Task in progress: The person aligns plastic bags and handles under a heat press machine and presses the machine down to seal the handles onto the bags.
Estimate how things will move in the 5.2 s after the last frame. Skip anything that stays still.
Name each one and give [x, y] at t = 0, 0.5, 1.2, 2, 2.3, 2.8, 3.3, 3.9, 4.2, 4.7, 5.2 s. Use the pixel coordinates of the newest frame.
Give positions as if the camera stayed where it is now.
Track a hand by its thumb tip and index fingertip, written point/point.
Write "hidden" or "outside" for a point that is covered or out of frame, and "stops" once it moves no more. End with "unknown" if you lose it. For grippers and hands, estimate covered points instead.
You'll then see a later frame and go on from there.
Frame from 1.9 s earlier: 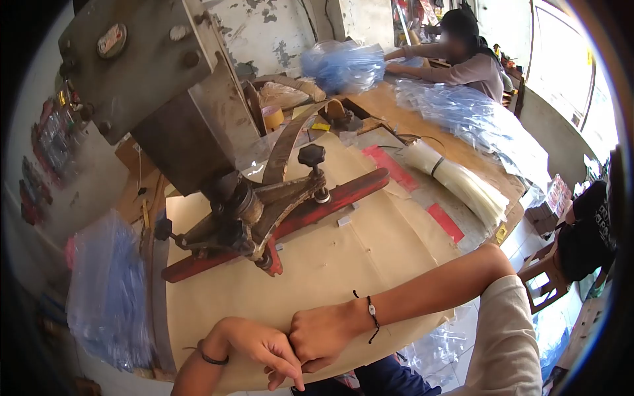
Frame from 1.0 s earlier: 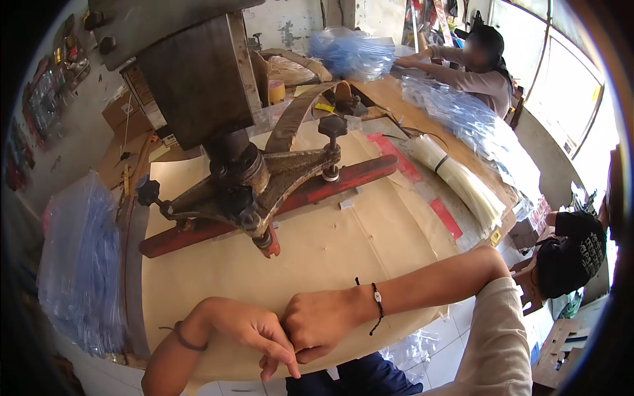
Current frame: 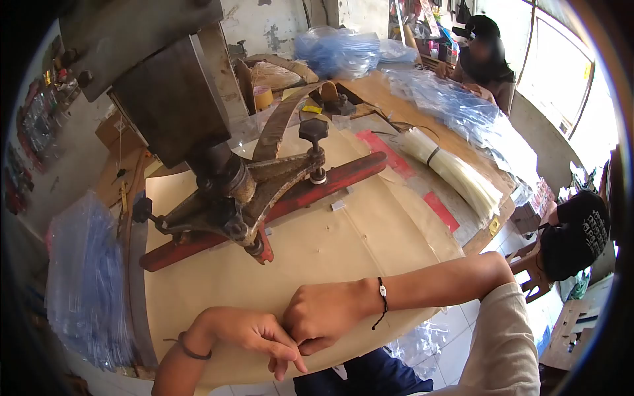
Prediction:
right hand: [300, 350]/[308, 339] [304, 343]/[312, 331] [303, 342]/[311, 330] [303, 344]/[311, 330] [303, 343]/[311, 330] [305, 341]/[312, 330] [307, 333]/[317, 319] [331, 321]/[355, 300] [379, 296]/[399, 268] [421, 129]/[415, 126] [416, 121]/[419, 120]

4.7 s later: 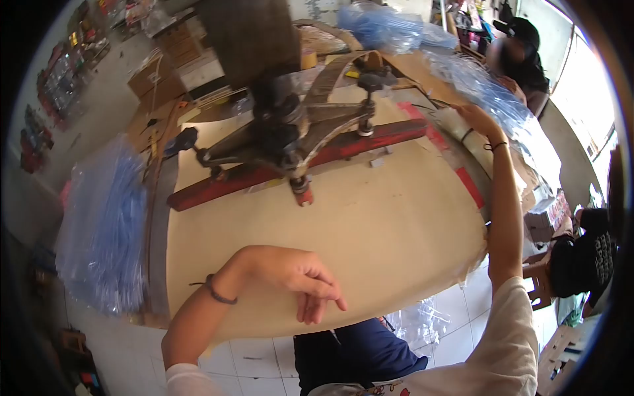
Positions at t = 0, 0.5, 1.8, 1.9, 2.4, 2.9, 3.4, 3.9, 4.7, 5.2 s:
clear plastic handle strip: hidden hidden [466, 101] [463, 100] [423, 175] [345, 280] [341, 260] [327, 252] [331, 229] [330, 217]
left hand: [334, 297]/[341, 310] [335, 294]/[341, 308] [340, 294]/[349, 303] [339, 294]/[350, 302] [342, 284]/[361, 271] [335, 291]/[340, 303] [291, 289]/[292, 298] [269, 276]/[274, 275] [275, 223]/[277, 218] [275, 218]/[282, 211]
right hand: [458, 110]/[452, 106] [455, 101]/[457, 101] [460, 66]/[459, 61] [455, 63]/[455, 63] [369, 284]/[356, 269] [359, 271]/[353, 268] [385, 239]/[370, 238] [400, 235]/[398, 231] [379, 223]/[375, 220] [382, 218]/[377, 213]

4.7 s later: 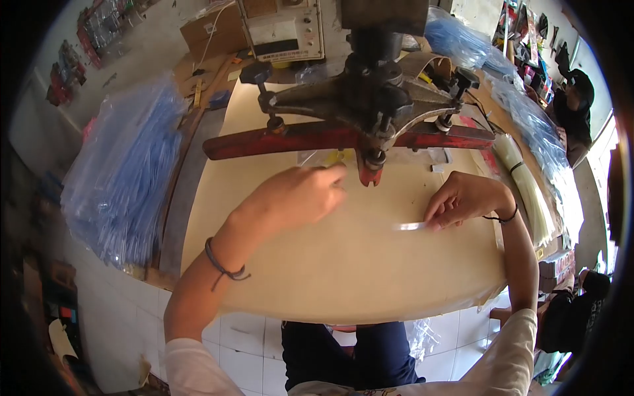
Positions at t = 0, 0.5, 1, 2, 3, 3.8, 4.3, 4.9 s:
clear plastic handle strip: [386, 223] [387, 210] [386, 210] [387, 207] [385, 203] [381, 202] [387, 191] [386, 194]
left hand: [329, 202]/[333, 198] [329, 197]/[338, 191] [330, 189]/[338, 184] [333, 190]/[341, 188] [334, 185]/[339, 179] [331, 186]/[335, 167] [323, 191]/[336, 166] [322, 191]/[336, 164]
right hand: [433, 229]/[428, 224] [436, 224]/[430, 218] [435, 224]/[432, 218] [436, 223]/[432, 218] [435, 221]/[432, 218] [434, 221]/[432, 215] [434, 179]/[430, 171] [425, 184]/[421, 175]

